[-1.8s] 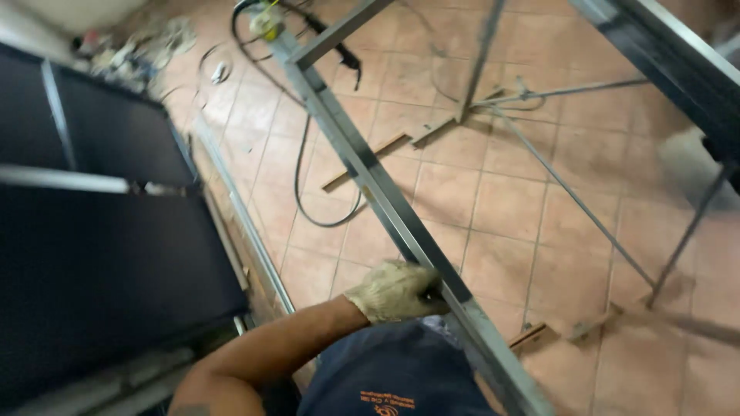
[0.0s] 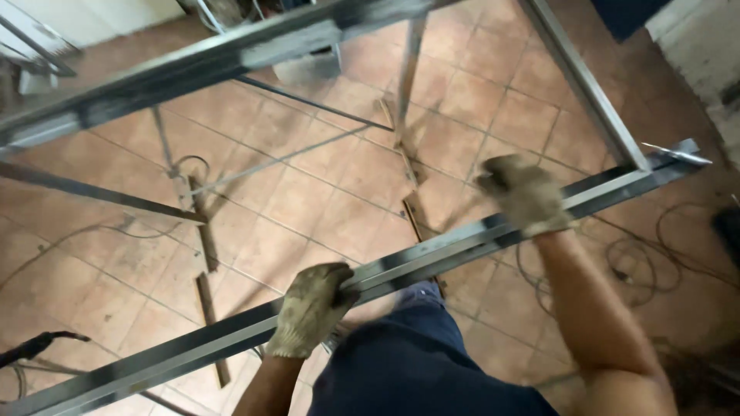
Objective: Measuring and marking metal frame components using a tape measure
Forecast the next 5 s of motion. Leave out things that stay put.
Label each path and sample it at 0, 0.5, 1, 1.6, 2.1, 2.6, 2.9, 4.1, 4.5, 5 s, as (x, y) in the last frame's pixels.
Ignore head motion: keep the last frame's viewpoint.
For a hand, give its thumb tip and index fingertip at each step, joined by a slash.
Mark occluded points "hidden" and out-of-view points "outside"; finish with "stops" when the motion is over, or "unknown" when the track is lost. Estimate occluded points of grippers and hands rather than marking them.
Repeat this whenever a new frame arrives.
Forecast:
rectangular steel tube frame: (312, 303) (376, 299) (409, 277) (409, 277) (409, 277) (409, 277) (409, 277) (329, 112) (310, 91) (338, 92)
left hand: (357, 303)/(352, 276) (455, 296)/(451, 271) (659, 249)/(651, 232) outside outside outside outside outside outside outside
right hand: (486, 175)/(494, 168) (500, 262)/(504, 251) (671, 278)/(672, 270) outside outside outside outside outside/(393, 10) (391, 3)/(382, 9) outside/(364, 8)

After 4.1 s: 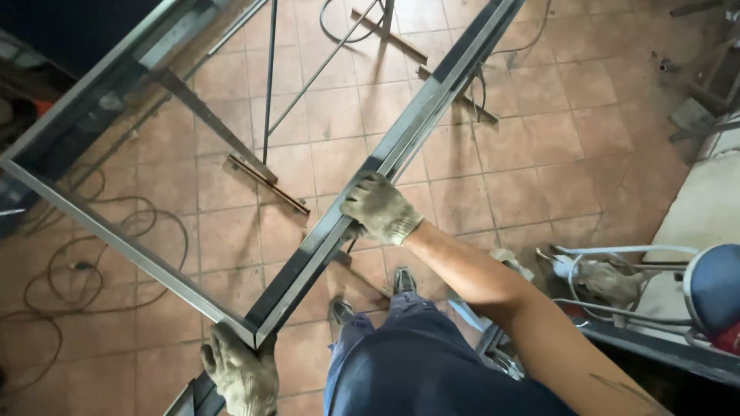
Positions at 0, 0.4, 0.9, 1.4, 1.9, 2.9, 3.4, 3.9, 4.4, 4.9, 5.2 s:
rectangular steel tube frame: (387, 168) (414, 170) (395, 195) (400, 192) (399, 196) (401, 190) (397, 208) (409, 229) (408, 235) (404, 203) (341, 172)
left hand: (274, 334)/(215, 323) (291, 329)/(231, 320) (292, 341)/(248, 319) (215, 322)/(211, 305) (216, 278)/(225, 283) (207, 287)/(206, 283) (213, 332)/(214, 316) (210, 262)/(221, 262) (221, 265)/(225, 274) (217, 256)/(228, 260) (202, 279)/(176, 280)
right hand: (337, 239)/(346, 212) (359, 232)/(361, 215) (358, 234)/(379, 205) (358, 233)/(379, 203) (357, 234)/(377, 204) (353, 247)/(366, 208) (341, 283)/(343, 254) (297, 316)/(289, 299) (316, 327)/(303, 304) (317, 323)/(297, 296) (299, 312)/(282, 275)

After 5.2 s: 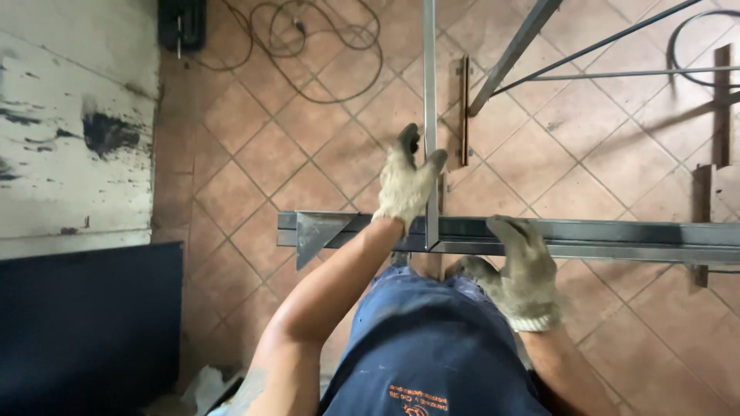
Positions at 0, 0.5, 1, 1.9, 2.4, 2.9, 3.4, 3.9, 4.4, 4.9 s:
left hand: (445, 155)/(415, 129) (527, 259)/(524, 237) (576, 278)/(562, 250) outside outside outside outside outside outside outside
right hand: (465, 255)/(489, 217) (549, 258)/(570, 230) (610, 265)/(636, 188) outside outside outside outside outside outside outside

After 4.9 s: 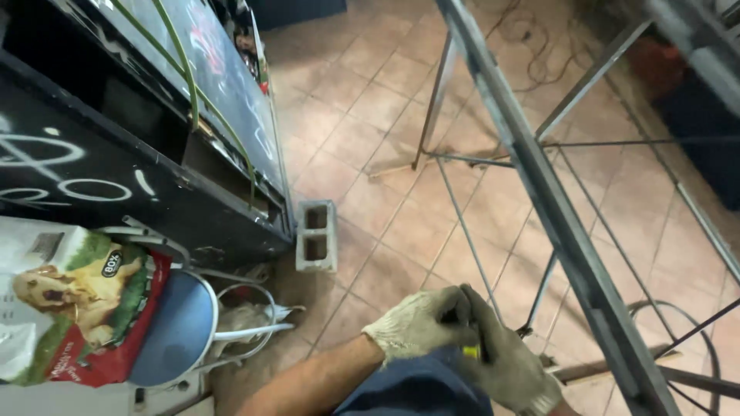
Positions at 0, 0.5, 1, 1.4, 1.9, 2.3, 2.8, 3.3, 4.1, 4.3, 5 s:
yellow tape measure: (468, 343) (510, 271) (495, 141) (484, 108) (495, 105) (553, 225) outside outside outside outside outside
left hand: (475, 334)/(460, 322) (413, 86)/(412, 92) (471, 15)/(470, 29) outside/(458, 10) (474, 10)/(462, 30) (527, 101)/(523, 120) (587, 302)/(577, 314) outside outside outside (636, 366)/(639, 379)
right hand: (463, 367)/(470, 285) (502, 234)/(504, 243) (503, 109)/(501, 118) (492, 77)/(491, 90) (503, 77)/(501, 89) (570, 195)/(565, 203) (651, 386)/(651, 389) outside outside outside outside

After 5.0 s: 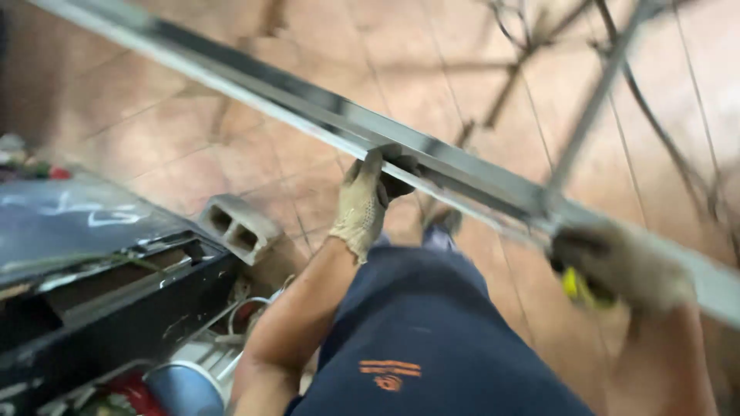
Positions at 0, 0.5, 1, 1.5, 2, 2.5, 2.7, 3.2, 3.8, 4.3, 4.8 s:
yellow tape measure: (584, 287) (352, 237) (286, 178) (220, 120) (156, 62) (116, 25) (106, 20) (97, 5) (201, 65) (403, 235) (547, 293)
left hand: (378, 149)/(397, 152) (171, 70)/(199, 76) outside outside outside outside outside outside outside (294, 191)/(308, 191) (427, 234)/(432, 230)
right hand: (552, 246)/(559, 268) (342, 203)/(342, 211) (328, 139)/(330, 143) (217, 65)/(222, 83) (157, 31)/(169, 44) outside/(126, 6) outside/(117, 1) outside (207, 40)/(214, 38) (385, 194)/(410, 189) (551, 256)/(545, 261)

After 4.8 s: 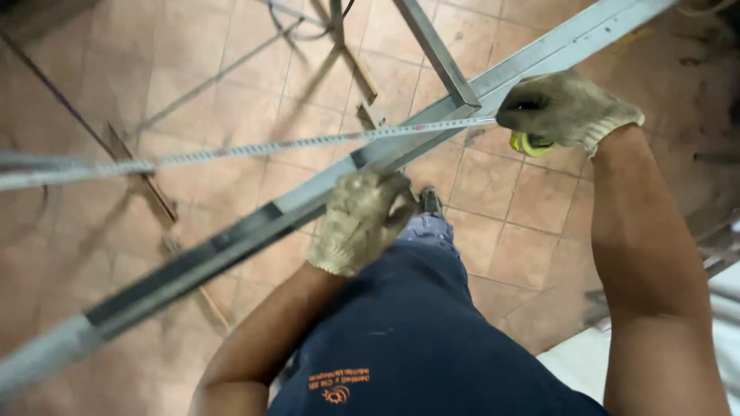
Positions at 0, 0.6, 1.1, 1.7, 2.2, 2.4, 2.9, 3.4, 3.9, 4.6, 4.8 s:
yellow tape measure: (531, 142) (537, 117) (537, 117) (536, 114) (537, 182) (460, 248) (285, 279) (247, 294) (231, 252) (227, 214) (226, 208)
left hand: (412, 209)/(410, 202) (428, 163)/(420, 153) (416, 169)/(404, 155) (413, 157)/(396, 138) (275, 177)/(291, 156) (144, 205)/(157, 193) (247, 275)/(254, 242) (241, 270)/(254, 244) (227, 215)/(246, 217) (219, 170)/(236, 173) (218, 166)/(236, 171)
right hand: (501, 118)/(502, 125) (499, 98)/(506, 100) (499, 96)/(512, 97) (499, 94)/(504, 101) (487, 159)/(497, 176) (414, 233)/(412, 229) (260, 230)/(270, 222) (221, 171)/(214, 152) (201, 44)/(213, 67) outside outside

